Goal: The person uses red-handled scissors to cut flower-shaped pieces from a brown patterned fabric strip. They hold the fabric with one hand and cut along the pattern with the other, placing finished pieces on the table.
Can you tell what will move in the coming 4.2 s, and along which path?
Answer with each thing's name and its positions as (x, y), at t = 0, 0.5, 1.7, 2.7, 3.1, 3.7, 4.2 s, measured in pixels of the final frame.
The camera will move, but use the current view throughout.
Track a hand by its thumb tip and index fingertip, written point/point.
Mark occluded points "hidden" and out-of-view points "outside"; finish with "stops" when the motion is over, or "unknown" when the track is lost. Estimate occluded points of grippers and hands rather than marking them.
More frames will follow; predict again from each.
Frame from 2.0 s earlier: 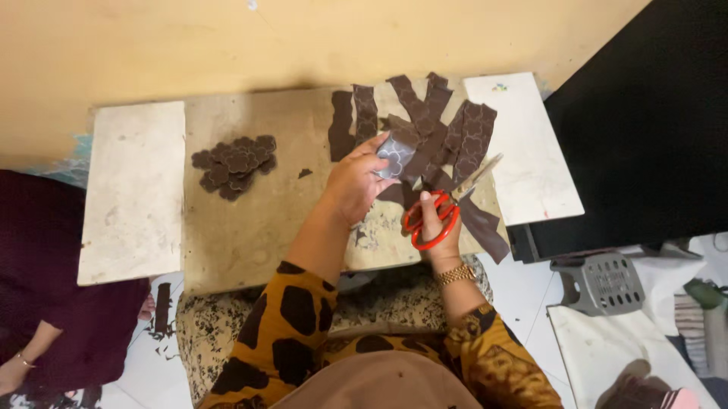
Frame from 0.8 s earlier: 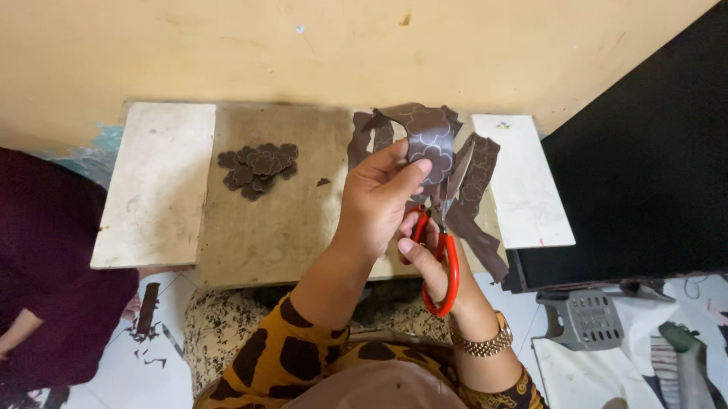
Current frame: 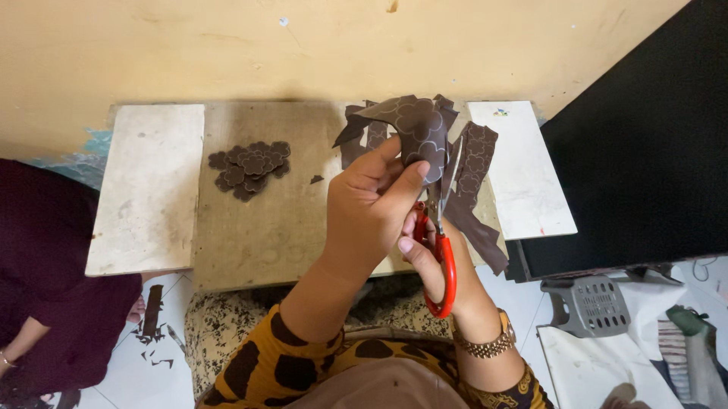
brown flower-patterned fabric strip: (419, 132) (417, 130) (398, 128) (405, 125) (413, 131) (410, 131) (407, 135)
left hand: (423, 167)/(425, 140) (425, 167)/(425, 140) (396, 151)/(403, 133) (414, 163)/(414, 135) (423, 171)/(427, 147) (419, 173)/(421, 153) (414, 174)/(416, 154)
right hand: (402, 245)/(407, 235) (412, 234)/(410, 238) (430, 232)/(403, 236) (431, 252)/(432, 252) (441, 249)/(433, 253) (439, 245)/(431, 256) (434, 245)/(432, 258)

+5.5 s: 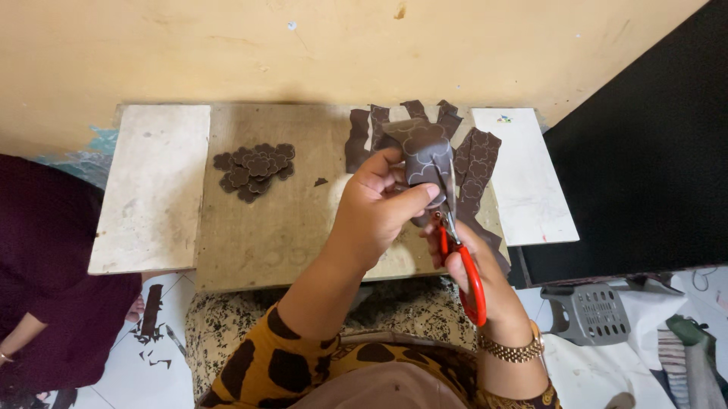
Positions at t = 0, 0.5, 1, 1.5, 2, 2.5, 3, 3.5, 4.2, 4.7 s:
red-handled scissors: (452, 233) (451, 234) (457, 232) (457, 239) (458, 236) (451, 238) (444, 232) (430, 235) (440, 242) (441, 242)
brown flower-patterned fabric strip: (423, 150) (407, 145) (404, 149) (404, 166) (405, 169) (399, 164) (391, 157) (406, 148) (415, 149) (421, 150)
left hand: (431, 189)/(428, 159) (430, 190)/(426, 163) (439, 189)/(431, 162) (435, 197)/(415, 133) (444, 197)/(417, 135) (429, 195)/(425, 145) (413, 181)/(421, 171) (407, 183)/(417, 157) (419, 195)/(422, 152) (420, 198)/(426, 155)
right hand: (452, 261)/(426, 235) (458, 253)/(418, 243) (461, 256)/(428, 249) (463, 264)/(427, 253) (456, 253)/(429, 251) (450, 255)/(433, 262) (433, 244)/(428, 249) (428, 250)/(410, 256) (439, 259)/(416, 258) (440, 259)/(429, 269)

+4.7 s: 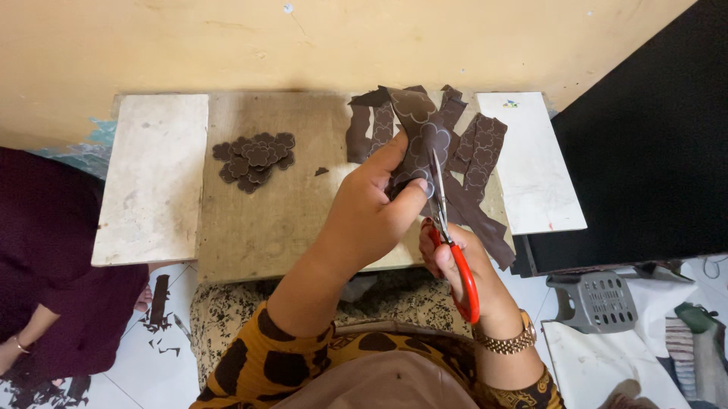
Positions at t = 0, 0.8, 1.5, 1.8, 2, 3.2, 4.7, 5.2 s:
brown flower-patterned fabric strip: (422, 136) (422, 140) (420, 142) (421, 141) (421, 143) (430, 157) (416, 169) (416, 170)
left hand: (421, 186)/(427, 141) (417, 191)/(429, 146) (414, 194)/(427, 150) (416, 192)/(428, 146) (415, 193)/(427, 147) (417, 187)/(421, 183) (411, 185)/(409, 189) (408, 195)/(407, 195)
right hand: (442, 248)/(431, 259) (439, 253)/(435, 263) (435, 258)/(424, 259) (442, 262)/(421, 261) (437, 257)/(432, 265) (442, 257)/(416, 249) (432, 254)/(432, 264) (433, 256)/(430, 263)

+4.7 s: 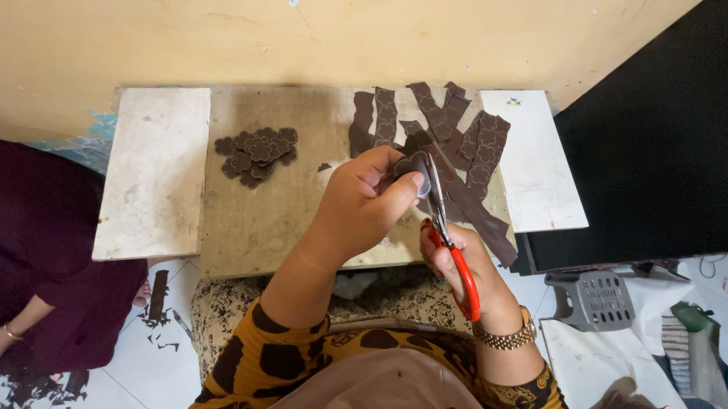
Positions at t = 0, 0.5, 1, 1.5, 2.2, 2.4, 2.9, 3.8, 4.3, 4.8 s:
red-handled scissors: (442, 232) (443, 235) (439, 233) (431, 218) (421, 193) (424, 193) (427, 200) (417, 197) (418, 208) (423, 207)
brown flower-patterned fabric strip: (423, 165) (423, 166) (416, 166) (397, 146) (394, 124) (408, 120) (404, 128) (392, 125) (388, 134) (399, 137)
left hand: (418, 181)/(415, 185) (415, 191)/(413, 191) (414, 180)/(410, 184) (395, 159)/(401, 155) (393, 144)/(391, 141) (392, 144)/(392, 140) (393, 154)/(391, 153) (380, 146)/(380, 137) (380, 161)/(385, 135) (392, 163)/(394, 139)
right hand: (439, 250)/(436, 261) (439, 253)/(435, 259) (437, 249)/(431, 263) (440, 226)/(414, 250) (428, 205)/(406, 228) (439, 207)/(399, 226) (431, 219)/(406, 224) (411, 210)/(405, 225) (418, 227)/(411, 241) (422, 222)/(411, 237)

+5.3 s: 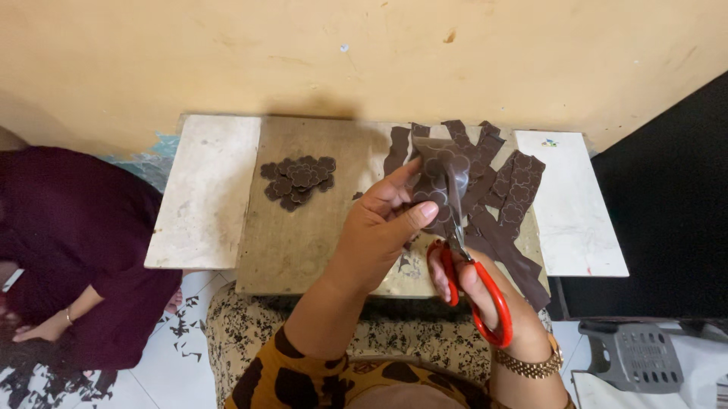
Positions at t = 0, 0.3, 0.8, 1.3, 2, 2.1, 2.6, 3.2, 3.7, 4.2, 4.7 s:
left hand: (429, 208)/(430, 163) (426, 212)/(425, 185) (427, 207)/(419, 203) (432, 203)/(438, 174) (433, 213)/(427, 195) (433, 212)/(426, 195) (434, 207)/(427, 188) (427, 205)/(420, 186) (433, 211)/(424, 194) (430, 209)/(421, 194) (427, 210)/(428, 190)
right hand: (471, 268)/(441, 284) (458, 270)/(434, 282) (454, 262)/(429, 270) (458, 259)/(433, 279) (462, 276)/(440, 286) (457, 271)/(438, 284) (450, 254)/(437, 274) (458, 263)/(442, 286) (455, 262)/(440, 282) (446, 260)/(440, 282) (448, 265)/(451, 284)

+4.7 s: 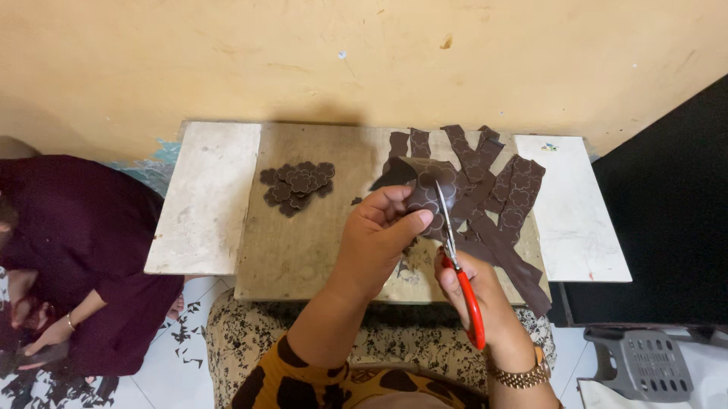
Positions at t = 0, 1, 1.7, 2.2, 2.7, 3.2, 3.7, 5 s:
brown flower-patterned fabric strip: (430, 189) (436, 199) (448, 194) (448, 199) (440, 207) (444, 204) (445, 210) (444, 220)
left hand: (423, 214)/(424, 194) (423, 216)/(414, 200) (434, 213)/(437, 212) (435, 216)/(438, 221) (426, 219)/(428, 222) (431, 212)/(434, 217) (431, 215)/(432, 223) (432, 222)/(430, 231)
right hand: (445, 270)/(449, 289) (447, 277)/(447, 291) (446, 270)/(439, 284) (448, 274)/(437, 287) (443, 276)/(449, 293) (444, 274)/(434, 285) (447, 276)/(439, 290) (455, 285)/(445, 298)

